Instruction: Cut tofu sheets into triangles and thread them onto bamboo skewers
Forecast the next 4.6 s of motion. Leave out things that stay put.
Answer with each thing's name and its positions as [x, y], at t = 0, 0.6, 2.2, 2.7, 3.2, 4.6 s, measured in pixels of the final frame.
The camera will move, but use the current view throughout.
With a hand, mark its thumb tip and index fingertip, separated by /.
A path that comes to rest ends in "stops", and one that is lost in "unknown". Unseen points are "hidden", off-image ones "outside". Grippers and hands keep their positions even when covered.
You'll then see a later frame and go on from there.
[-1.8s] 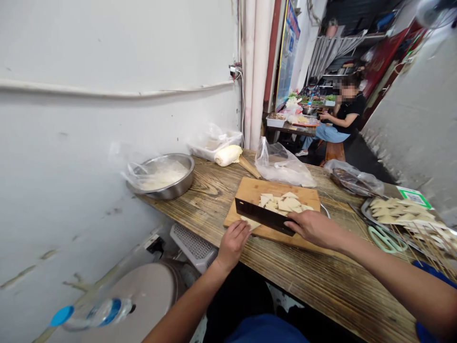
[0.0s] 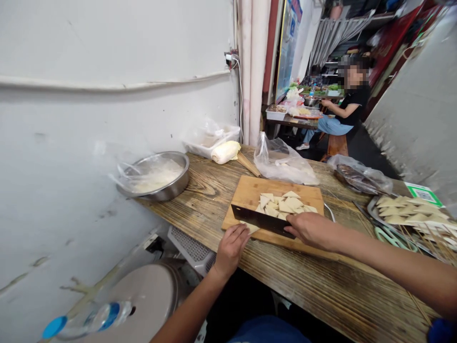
cleaver with wooden handle: [267, 222] [285, 196] [232, 177] [229, 176] [231, 177] [229, 180]
left hand: [248, 239]/[253, 230] [250, 235]/[255, 228] [248, 238]/[252, 231] [244, 242]/[241, 235] [252, 237]/[254, 222] [245, 233]/[254, 221]
right hand: [286, 229]/[291, 230] [308, 214]/[308, 222] [228, 183]/[231, 183] [230, 180]/[224, 178] [212, 192]/[216, 187] [219, 178]/[222, 176]

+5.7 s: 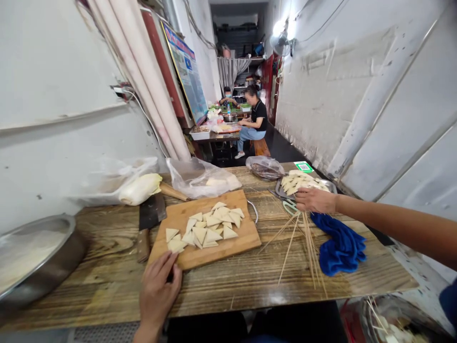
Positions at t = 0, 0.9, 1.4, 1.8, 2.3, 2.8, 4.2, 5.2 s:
skewer loaded with tofu triangles: hidden hidden hidden [301, 165] [297, 187] hidden hidden hidden
single bamboo skewer: hidden [308, 282] [308, 282] [308, 282] [308, 282] [300, 255] [242, 279] [237, 291]
tofu triangle: [176, 246] [176, 246] [176, 246] [176, 246] [176, 246] [176, 246] [185, 250] [198, 258]
right hand: [300, 208]/[304, 212] [278, 180]/[276, 175] [293, 167]/[296, 164] [302, 180]/[304, 182] [296, 216]/[301, 218] [310, 264]/[307, 271] [247, 293]/[235, 278] [256, 321]/[241, 304]

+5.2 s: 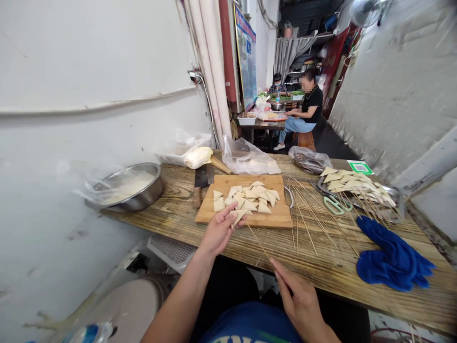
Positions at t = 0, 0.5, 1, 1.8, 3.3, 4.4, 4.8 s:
single bamboo skewer: [266, 252] [262, 255] [264, 255] [266, 254] [266, 254] [274, 259] [280, 253]
tofu triangle: [239, 215] [236, 217] [239, 218] [241, 217] [252, 223] [271, 243] [277, 247]
left hand: [239, 214]/[239, 203] [237, 213]/[239, 208] [238, 214]/[242, 211] [239, 213]/[243, 212] [247, 219]/[254, 219] [265, 235]/[270, 237] [256, 227]/[257, 223]
right hand: [280, 278]/[270, 260] [279, 280]/[268, 263] [278, 279]/[268, 262] [278, 277]/[269, 259] [275, 281]/[267, 264] [274, 278]/[267, 262] [279, 264]/[273, 257]

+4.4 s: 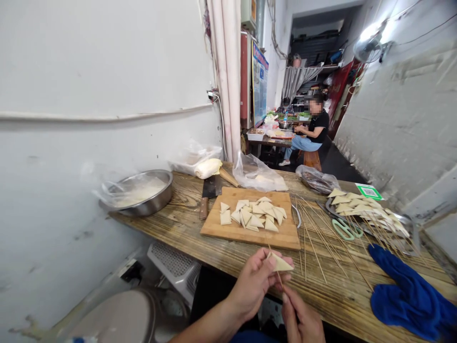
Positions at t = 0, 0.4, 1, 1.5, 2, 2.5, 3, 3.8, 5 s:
single bamboo skewer: [281, 283] [287, 277] [279, 279] [278, 279] [267, 281] [268, 281] [270, 280] [270, 279] [272, 282]
tofu triangle: [281, 264] [284, 269] [278, 280] [277, 280] [267, 281] [268, 281] [270, 279] [270, 280] [272, 283]
tofu triangle: [224, 207] [224, 207] [224, 207] [227, 205] [241, 227] [248, 231] [251, 230] [255, 235] [260, 243]
left hand: [275, 255]/[280, 257] [264, 246]/[265, 241] [230, 210]/[227, 205] [230, 211]/[227, 204] [238, 225]/[237, 224] [244, 229]/[244, 228] [246, 229]/[247, 228] [251, 233]/[252, 232] [257, 239]/[258, 238]
right hand: [283, 304]/[275, 285] [287, 289]/[280, 281] [284, 298]/[274, 292] [283, 298]/[273, 290] [273, 298]/[263, 294] [274, 297]/[264, 291] [275, 295]/[265, 290] [277, 296]/[267, 293] [278, 300]/[267, 295]

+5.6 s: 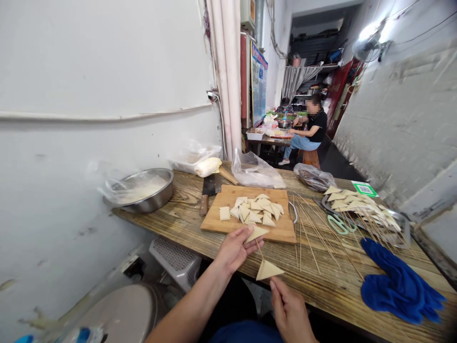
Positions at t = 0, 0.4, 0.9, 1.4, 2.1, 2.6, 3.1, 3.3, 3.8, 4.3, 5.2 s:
single bamboo skewer: [268, 270] [268, 269] [268, 267] [276, 260] [274, 262] [266, 266] stops
tofu triangle: [268, 270] [268, 270] [268, 267] [276, 259] [274, 262] [266, 265] stops
tofu triangle: [256, 232] [258, 233] [260, 239] [272, 244] [269, 247] [260, 250] stops
tofu triangle: [224, 214] [224, 214] [224, 214] [224, 214] [223, 218] [232, 221] [247, 219] [249, 219] [253, 219] [254, 220] [254, 227]
left hand: [252, 228]/[255, 228] [254, 228]/[256, 229] [258, 234]/[259, 235] [241, 224]/[240, 220] [227, 220]/[225, 207] [239, 231]/[238, 221] [245, 218]/[242, 225] [245, 218]/[244, 222] [247, 220]/[251, 222] stops
right hand: [273, 287]/[264, 282] [272, 287]/[263, 279] [272, 283]/[264, 276] [279, 275]/[272, 268] [277, 276]/[270, 270] [272, 279]/[264, 283] stops

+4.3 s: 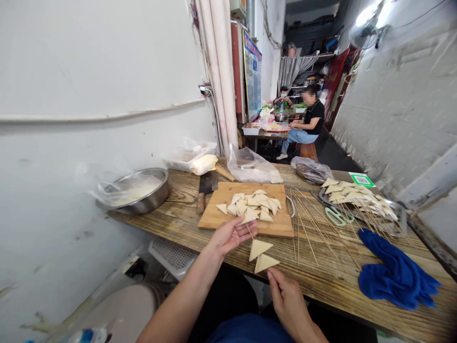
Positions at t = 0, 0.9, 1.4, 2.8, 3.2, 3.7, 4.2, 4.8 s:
tofu triangle: [258, 248] [259, 248] [259, 250] [257, 246] [257, 245] [260, 239] stops
tofu triangle: [249, 216] [250, 223] [251, 227] [252, 229] [252, 228] [253, 225] [251, 226] [255, 224]
left hand: [245, 217]/[248, 219] [245, 219]/[250, 217] [248, 224]/[253, 223] [250, 225]/[254, 225] [248, 226]/[251, 220] [263, 243]/[267, 241] [264, 242]/[267, 241] [265, 247]/[270, 247]
right hand: [270, 276]/[262, 279] [269, 276]/[261, 277] [269, 278]/[260, 277] [267, 273]/[259, 275] [269, 269]/[261, 270] [271, 268]/[262, 267] [270, 270]/[260, 264] [273, 269]/[264, 261]

